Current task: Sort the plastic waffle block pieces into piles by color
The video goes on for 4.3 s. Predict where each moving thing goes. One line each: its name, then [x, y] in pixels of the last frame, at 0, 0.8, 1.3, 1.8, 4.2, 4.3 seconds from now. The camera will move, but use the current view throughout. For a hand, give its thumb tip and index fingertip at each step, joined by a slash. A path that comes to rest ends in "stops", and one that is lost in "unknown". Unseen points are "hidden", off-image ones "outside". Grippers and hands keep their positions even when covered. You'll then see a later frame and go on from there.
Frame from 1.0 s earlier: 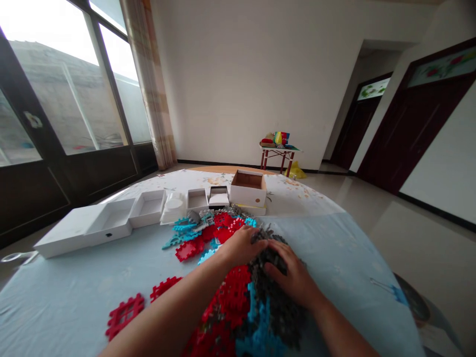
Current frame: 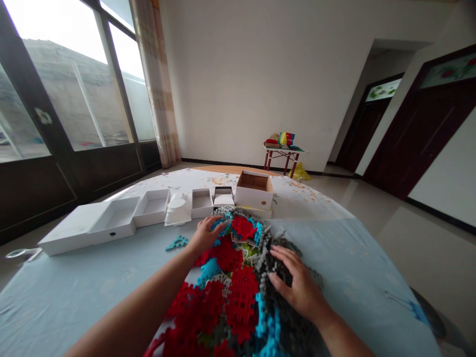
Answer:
white box lid: [69, 227] [69, 227] [69, 227] [69, 227] [111, 209] [111, 209]
pile of multicolored waffle blocks: [234, 283] [235, 311] [238, 297] [240, 292] [231, 267] [231, 267]
left hand: [224, 225]/[224, 219] outside/[160, 300] outside/[192, 309] outside/[214, 275] [120, 212]/[97, 216] [119, 213]/[94, 217]
right hand: [273, 277]/[271, 254] outside outside/[226, 348] [242, 290]/[228, 269] [222, 310]/[217, 292] [223, 309]/[218, 293]

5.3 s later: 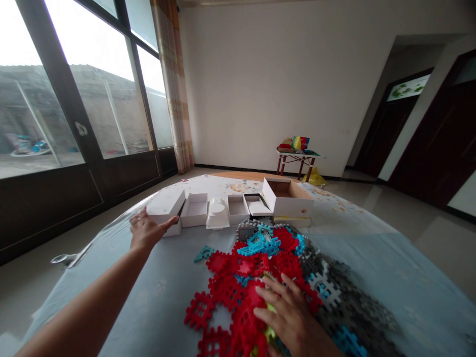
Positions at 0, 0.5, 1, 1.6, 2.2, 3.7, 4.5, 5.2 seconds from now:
white box lid: [164, 204] [168, 202] [173, 198] stops
pile of multicolored waffle blocks: [275, 288] [275, 288] [275, 288] [280, 307] [277, 301] [253, 290] [262, 288] [245, 293]
right hand: [267, 339]/[257, 314] [264, 339]/[258, 315] [267, 340]/[257, 315] [313, 270]/[314, 246] [283, 266]/[279, 256] [243, 220]/[245, 222] [282, 224]/[277, 224] [220, 232]/[211, 229]

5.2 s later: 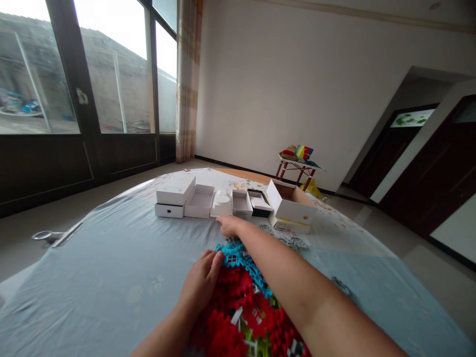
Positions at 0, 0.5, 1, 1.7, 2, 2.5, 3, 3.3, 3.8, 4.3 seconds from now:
pile of multicolored waffle blocks: [249, 302] [262, 323] [269, 331] [277, 328] [270, 325] [276, 317] [274, 301] [277, 305] [271, 320] [268, 327]
left hand: [223, 255]/[225, 268] [223, 255]/[227, 261] [223, 255]/[225, 258] [234, 348]/[246, 278] [248, 305]/[244, 269] [241, 257]/[236, 243] [263, 227]/[257, 220] [255, 233]/[251, 232] [214, 241]/[211, 241] [199, 248]/[201, 251]
right hand: [224, 231]/[214, 226] [242, 255]/[239, 238] [305, 283]/[294, 263] outside/[314, 288] [290, 299]/[288, 255] [340, 279]/[336, 266] [321, 300]/[309, 276] [337, 304]/[322, 281] [360, 338]/[352, 308] [313, 305]/[303, 278]

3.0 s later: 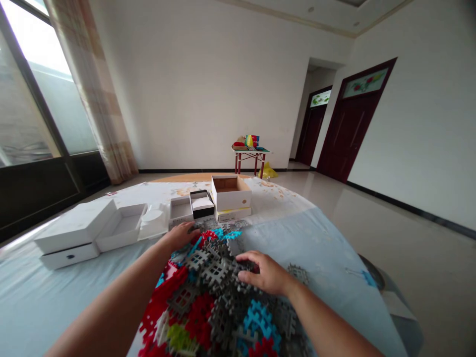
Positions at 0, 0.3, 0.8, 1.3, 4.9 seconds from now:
pile of multicolored waffle blocks: [219, 296] [218, 300] [215, 317] [207, 327] [202, 309]
left hand: [200, 230]/[197, 224] [183, 243]/[185, 241] [123, 274]/[131, 274] [105, 291]/[117, 291] [108, 290]/[117, 291]
right hand: [241, 278]/[237, 260] [252, 275]/[245, 260] [279, 290]/[277, 268] [223, 290]/[218, 268] [268, 243]/[267, 243]

